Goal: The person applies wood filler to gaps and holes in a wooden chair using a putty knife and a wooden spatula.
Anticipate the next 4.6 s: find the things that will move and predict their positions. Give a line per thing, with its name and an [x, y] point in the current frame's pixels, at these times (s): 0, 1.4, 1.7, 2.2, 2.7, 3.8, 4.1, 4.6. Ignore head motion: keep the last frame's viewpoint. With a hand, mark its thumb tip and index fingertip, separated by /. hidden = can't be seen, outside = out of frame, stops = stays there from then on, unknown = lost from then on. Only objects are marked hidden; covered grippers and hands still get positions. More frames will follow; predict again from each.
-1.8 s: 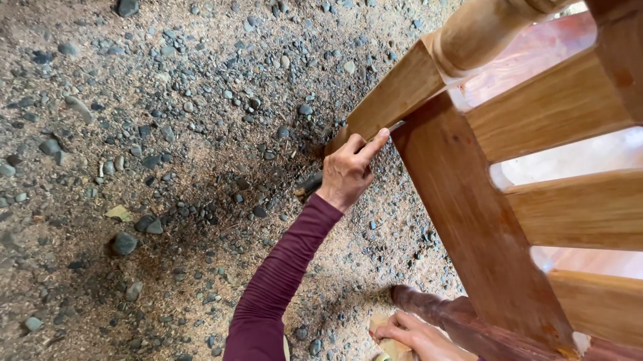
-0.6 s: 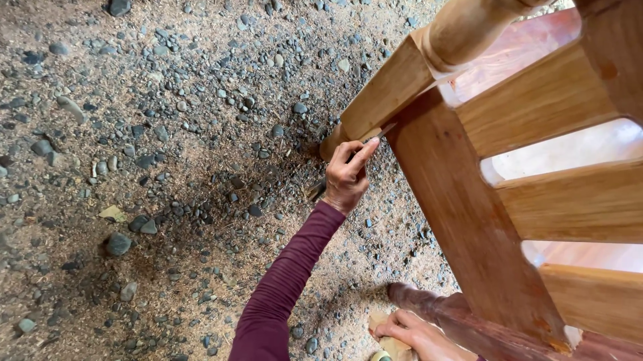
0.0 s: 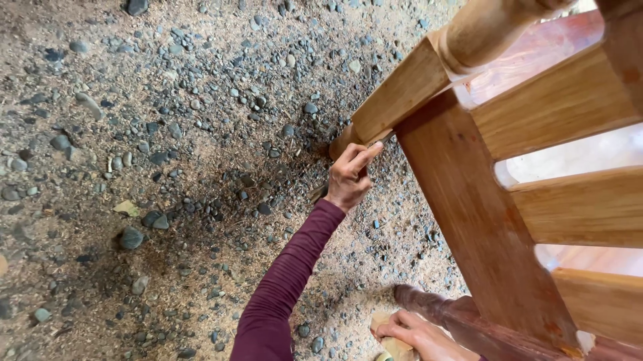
putty knife with black handle: [352, 166] [356, 162] [356, 161] [354, 157] [344, 162] [347, 166] [394, 165] [365, 169]
wooden palette with orange filler: [394, 341] [395, 342] [395, 343] [394, 316] [395, 315] [401, 328] stops
left hand: [362, 168]/[380, 143] [365, 164]/[383, 139] [369, 160]/[387, 137] [361, 162]/[382, 135] [363, 162]/[382, 136] [362, 157]/[368, 134] [403, 154]/[401, 143] [372, 160]/[373, 149]
right hand: [399, 358]/[379, 335] outside/[382, 339] outside/[383, 339] [397, 330]/[392, 298] [402, 319]/[400, 291] [420, 331]/[413, 301] [413, 334]/[409, 306] [415, 335]/[410, 306]

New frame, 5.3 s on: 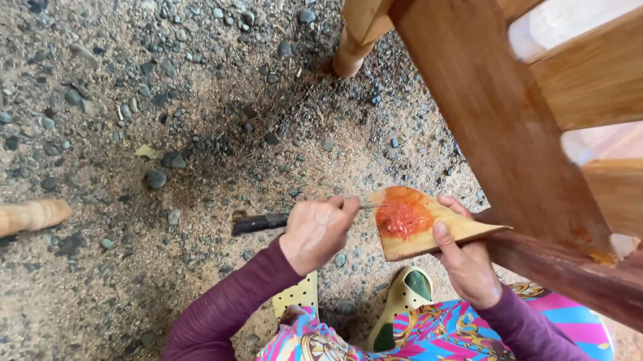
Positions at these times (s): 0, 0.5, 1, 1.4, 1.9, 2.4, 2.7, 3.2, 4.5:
putty knife with black handle: [306, 215] [308, 214] [314, 218] [315, 220] [313, 164] [355, 80] [362, 66] [368, 56] [346, 68]
wooden palette with orange filler: [422, 222] [414, 221] [405, 217] [404, 215] [411, 223] [424, 233] [426, 231] [424, 232] [418, 229]
left hand: [337, 218]/[349, 207] [342, 214]/[343, 216] [354, 223]/[353, 227] [352, 223]/[352, 223] [339, 156]/[348, 128] [364, 74]/[371, 43] [370, 64]/[380, 31] [379, 56]/[386, 25] [368, 59]/[384, 24]
right hand: [439, 226]/[440, 199] [427, 227]/[432, 198] [403, 230]/[421, 196] [397, 233]/[419, 195] [419, 231]/[429, 201] [431, 240]/[438, 212] [433, 239]/[439, 211] [432, 241]/[437, 212] [429, 233]/[434, 208]

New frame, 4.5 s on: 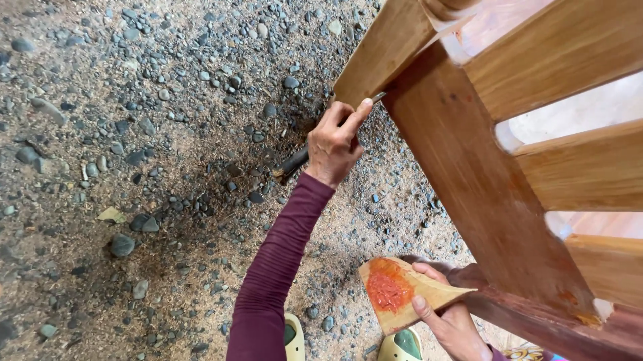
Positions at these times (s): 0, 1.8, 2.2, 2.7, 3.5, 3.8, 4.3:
putty knife with black handle: [330, 135] [337, 154] [353, 150] [345, 153] [348, 153] [338, 152] [339, 145]
wooden palette with orange filler: [403, 293] [447, 317] [449, 320] [455, 326] [460, 332] [455, 321] [451, 321]
left hand: [350, 127]/[367, 101] [337, 158]/[353, 137] [358, 152]/[368, 129] [354, 149]/[362, 125] [360, 142]/[362, 121] [347, 149]/[356, 126] [351, 149]/[367, 115]
right hand: [414, 299]/[416, 269] [450, 326]/[442, 286] [463, 338]/[456, 297] unknown

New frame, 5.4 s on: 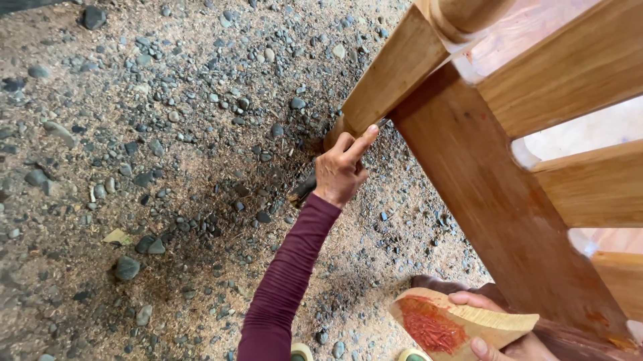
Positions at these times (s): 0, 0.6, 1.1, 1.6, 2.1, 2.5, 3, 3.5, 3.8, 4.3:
putty knife with black handle: [340, 161] [343, 170] [351, 159] [346, 170] [354, 162] [355, 154] [336, 164] [338, 160] [335, 153] [326, 154]
wooden palette with orange filler: [452, 324] [445, 328] [448, 331] [441, 330] [442, 328] [441, 325] [425, 324] [388, 327] [377, 323] [368, 321]
left hand: [358, 159]/[375, 128] [358, 164]/[363, 141] [361, 160]/[373, 132] [354, 167]/[362, 146] [361, 164]/[374, 138] [364, 150]/[373, 133] [350, 158]/[364, 138] [360, 152]/[376, 122] [357, 148]/[374, 122] [354, 147]/[367, 126]
right hand: [472, 342]/[457, 301] [463, 345]/[448, 305] [465, 348]/[452, 309] [459, 346]/[444, 308] [458, 344]/[445, 308] [454, 339]/[444, 305] [444, 340]/[429, 301] [411, 317]/[399, 297] [401, 311]/[392, 302] [392, 311]/[385, 306]

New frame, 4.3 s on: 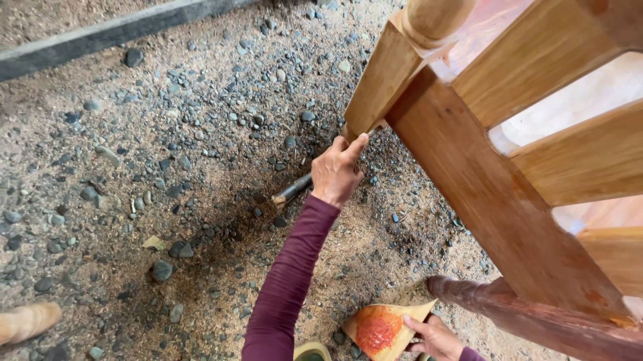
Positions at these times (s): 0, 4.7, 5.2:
putty knife with black handle: [328, 164] [351, 178] [344, 178]
left hand: [353, 156]/[363, 136] [371, 151]/[379, 137] [376, 144]/[374, 138]

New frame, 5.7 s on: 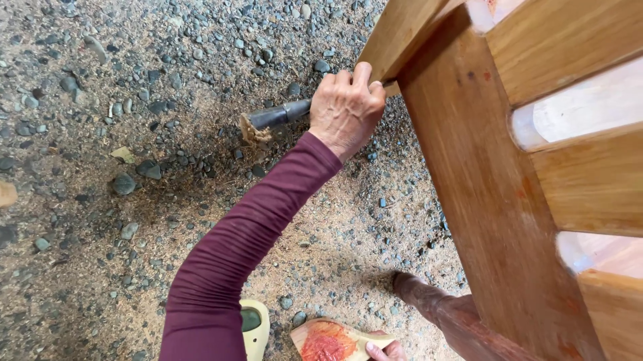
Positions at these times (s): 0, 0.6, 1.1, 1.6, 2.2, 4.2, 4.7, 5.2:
putty knife with black handle: [320, 105] [327, 141] [352, 139] [349, 131] [340, 135] [388, 164] [407, 155] [412, 157]
wooden palette with orange filler: hidden [333, 343] [337, 346] [337, 346] [338, 351] hidden hidden [346, 348]
left hand: [367, 90]/[360, 98] [360, 119]/[372, 105] [362, 135]/[380, 103] [359, 128]/[377, 95] [362, 116]/[378, 93] [399, 138]/[399, 110] [416, 124]/[413, 96] [416, 124]/[414, 97]

